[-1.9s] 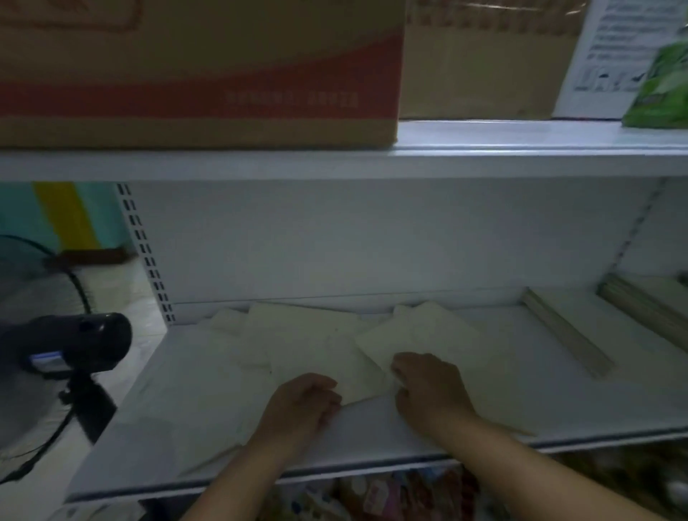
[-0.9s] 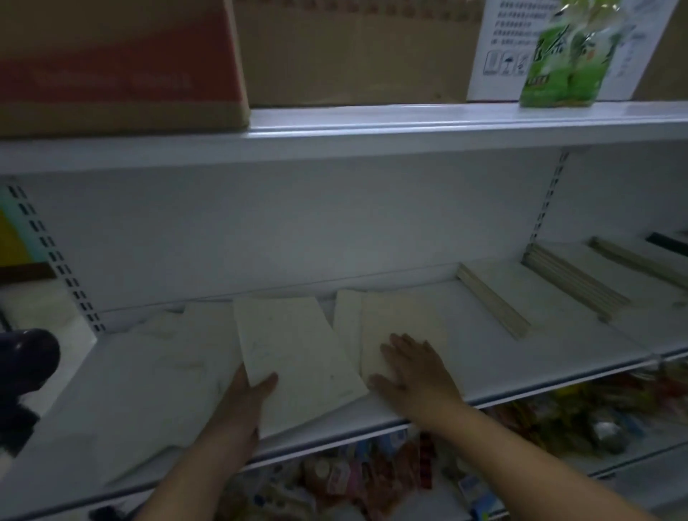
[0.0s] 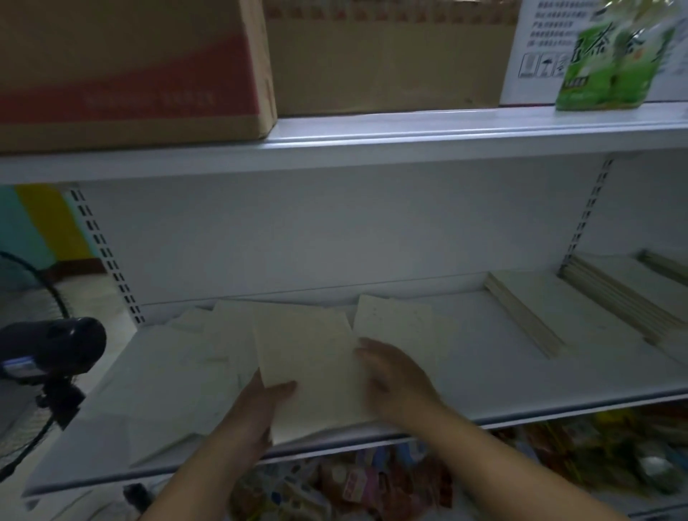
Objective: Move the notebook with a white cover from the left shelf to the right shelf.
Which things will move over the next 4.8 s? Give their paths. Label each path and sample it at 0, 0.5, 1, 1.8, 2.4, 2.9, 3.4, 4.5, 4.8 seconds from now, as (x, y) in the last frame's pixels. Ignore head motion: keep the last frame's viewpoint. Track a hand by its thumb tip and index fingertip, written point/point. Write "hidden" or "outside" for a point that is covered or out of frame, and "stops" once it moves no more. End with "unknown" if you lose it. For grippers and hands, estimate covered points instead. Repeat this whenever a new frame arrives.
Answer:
cream notebook: (312, 367) (320, 370) (301, 386) hidden hidden hidden hidden hidden hidden
white notebook: (396, 331) (404, 338) (361, 344) (336, 367) (591, 384) (584, 301) (555, 303) (565, 301) (565, 301)
white notebook: (447, 333) (447, 333) (447, 333) (447, 333) (447, 333) (447, 333) (447, 333) (438, 359) (431, 361)
left hand: (301, 379)/(296, 357) (302, 374)/(285, 354) (296, 371)/(292, 356) (332, 385)/(308, 349) (556, 374)/(549, 375) (558, 304)/(558, 304) (529, 303)/(507, 289) (417, 374)/(399, 356) (409, 371)/(372, 341)
right hand: (361, 374)/(352, 347) (393, 388)/(395, 351) (364, 378)/(352, 368) (378, 372)/(402, 324) (633, 389)/(615, 364) (634, 304)/(614, 287) (595, 302)/(581, 284) (463, 352)/(448, 337) (456, 349)/(448, 332)

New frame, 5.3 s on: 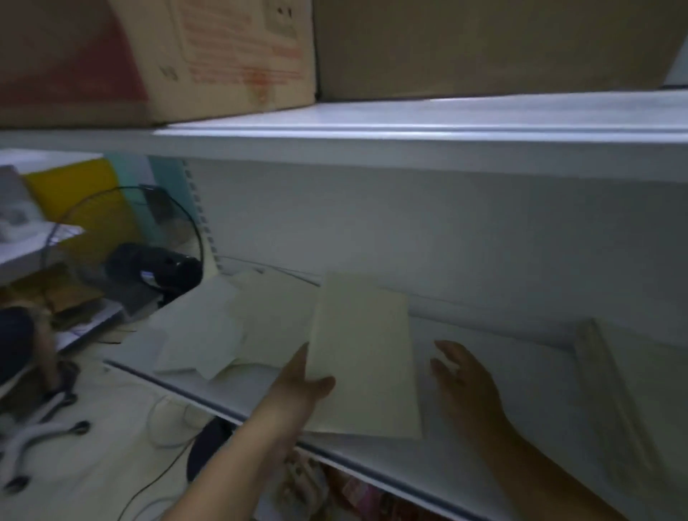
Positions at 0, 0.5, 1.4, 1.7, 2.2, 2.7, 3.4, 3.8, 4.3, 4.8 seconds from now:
white notebook: (363, 360) (199, 405) (183, 350) (155, 338) (157, 340) (162, 341) hidden hidden hidden hidden
white notebook with green logo: (279, 320) (312, 331) (267, 396) (250, 392) (243, 391) (252, 382) (225, 439) (351, 463) outside (683, 520)
white notebook: hidden hidden hidden hidden (292, 304) (269, 254) (222, 369) (350, 373) outside outside
left hand: (344, 380)/(334, 342) (175, 440)/(171, 399) (192, 386)/(201, 367) (158, 403)/(178, 361) (163, 385)/(171, 370) (170, 381)/(182, 362) (175, 388)/(186, 372) (332, 429)/(321, 388) outside outside/(668, 375)
right hand: (431, 361)/(432, 344) (338, 337)/(358, 305) (242, 333)/(233, 300) (222, 315)/(218, 292) (277, 354)/(300, 306) (311, 248)/(304, 242) (274, 356)/(239, 343) (385, 377)/(389, 346) outside outside

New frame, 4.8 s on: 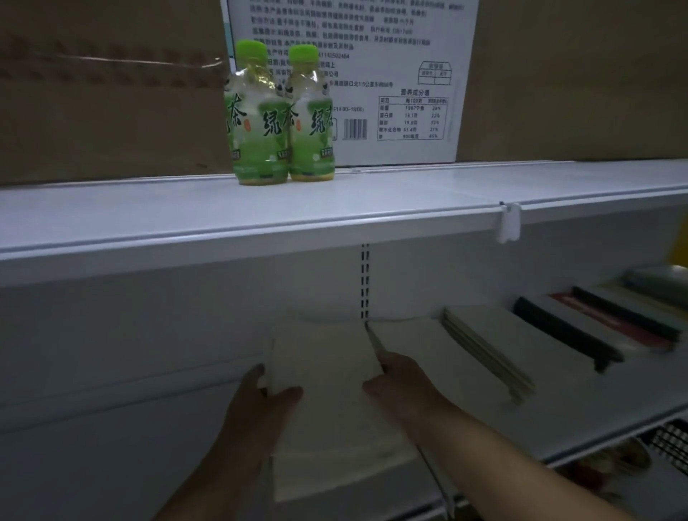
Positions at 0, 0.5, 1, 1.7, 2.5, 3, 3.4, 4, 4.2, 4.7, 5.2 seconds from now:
white notebook: (331, 387) (319, 385) (313, 384) hidden hidden hidden hidden hidden hidden hidden hidden
left hand: (312, 388)/(287, 372) (323, 477)/(293, 363) (320, 464)/(289, 373) outside outside outside outside outside outside outside outside
right hand: (372, 393)/(352, 372) (352, 374)/(350, 344) (338, 379)/(341, 358) outside outside outside outside outside outside outside outside

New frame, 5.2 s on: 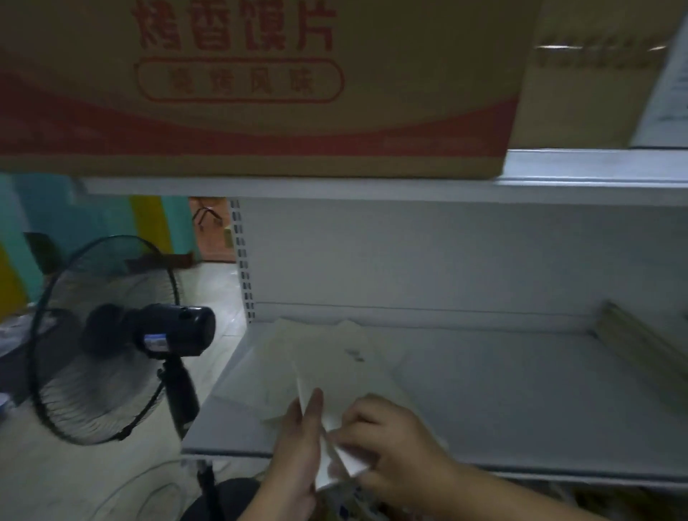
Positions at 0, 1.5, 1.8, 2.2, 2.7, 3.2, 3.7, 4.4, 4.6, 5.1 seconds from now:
white notebook: (312, 419) outside outside hidden hidden hidden hidden hidden hidden hidden
white notebook: (349, 387) outside outside outside outside outside outside hidden hidden hidden
white notebook: hidden hidden hidden hidden hidden hidden hidden (363, 374) (363, 374) (331, 368)
left hand: (321, 386)/(329, 389) outside outside outside outside outside outside (516, 465)/(457, 421) (442, 473)/(403, 431) (300, 419)/(298, 398)
right hand: (329, 459)/(329, 438) outside outside outside outside outside outside (602, 472)/(551, 419) (523, 457)/(484, 417) (356, 375)/(370, 345)

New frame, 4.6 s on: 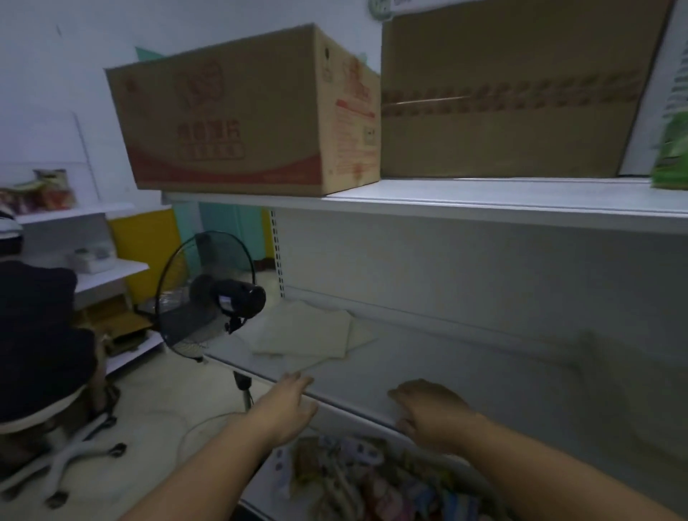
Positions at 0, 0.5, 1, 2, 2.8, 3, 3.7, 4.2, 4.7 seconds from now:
white notebook: (306, 331) (299, 329) (287, 346) (262, 328) (212, 303) (201, 307) hidden hidden hidden
cream notebook: hidden hidden hidden (343, 347) (242, 336) (228, 338) (232, 336) hidden hidden
white notebook: hidden hidden hidden (317, 314) (307, 328) (298, 333) (311, 343) (273, 349) (329, 357)
left hand: (320, 396)/(315, 370) (263, 350)/(271, 341) (276, 342)/(284, 319) (247, 335)/(249, 326) (223, 334)/(224, 324) (208, 333)/(211, 325) (211, 332)/(218, 326) (245, 330)/(251, 339) (294, 344)/(303, 339)
right hand: (398, 417)/(390, 387) (321, 342)/(347, 328) (328, 354)/(341, 335) (371, 329)/(375, 320) (309, 321)/(339, 311) (305, 325)/(332, 308) (327, 338)/(320, 329) (299, 344)/(291, 338) (346, 363)/(352, 358)

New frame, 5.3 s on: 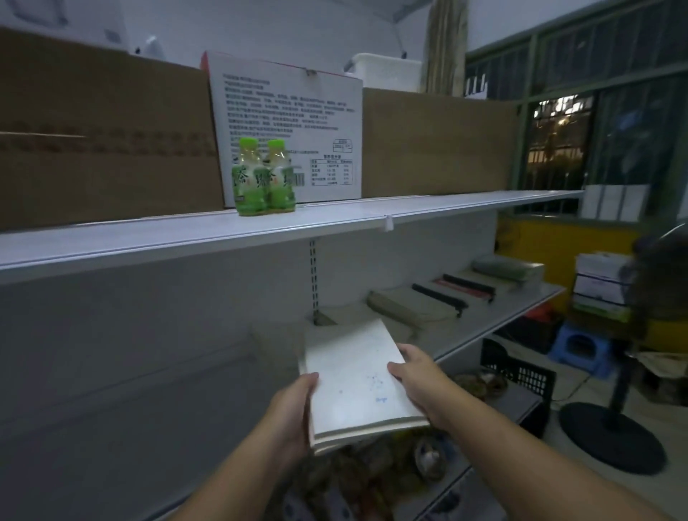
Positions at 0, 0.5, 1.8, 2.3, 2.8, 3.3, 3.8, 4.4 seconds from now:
white notebook: (357, 378) (388, 326) (413, 304) stops
thick stack of white notebooks: (277, 354) (277, 354) (295, 357) (299, 355) (299, 353) (272, 350) (269, 360) (267, 360)
left hand: (320, 379)/(333, 386) (355, 317)/(347, 319) (285, 344)/(288, 356) (282, 331)/(288, 349) (293, 343)/(294, 347) (262, 364)/(237, 337) (270, 382)/(242, 368) (263, 387)/(236, 361)
right hand: (389, 363)/(385, 351) (407, 315)/(407, 305) (327, 323)/(319, 311) (302, 344)/(309, 329) (308, 337)/(310, 330) (281, 345)/(292, 334) (283, 374)/(291, 348) (282, 367)/(291, 348)

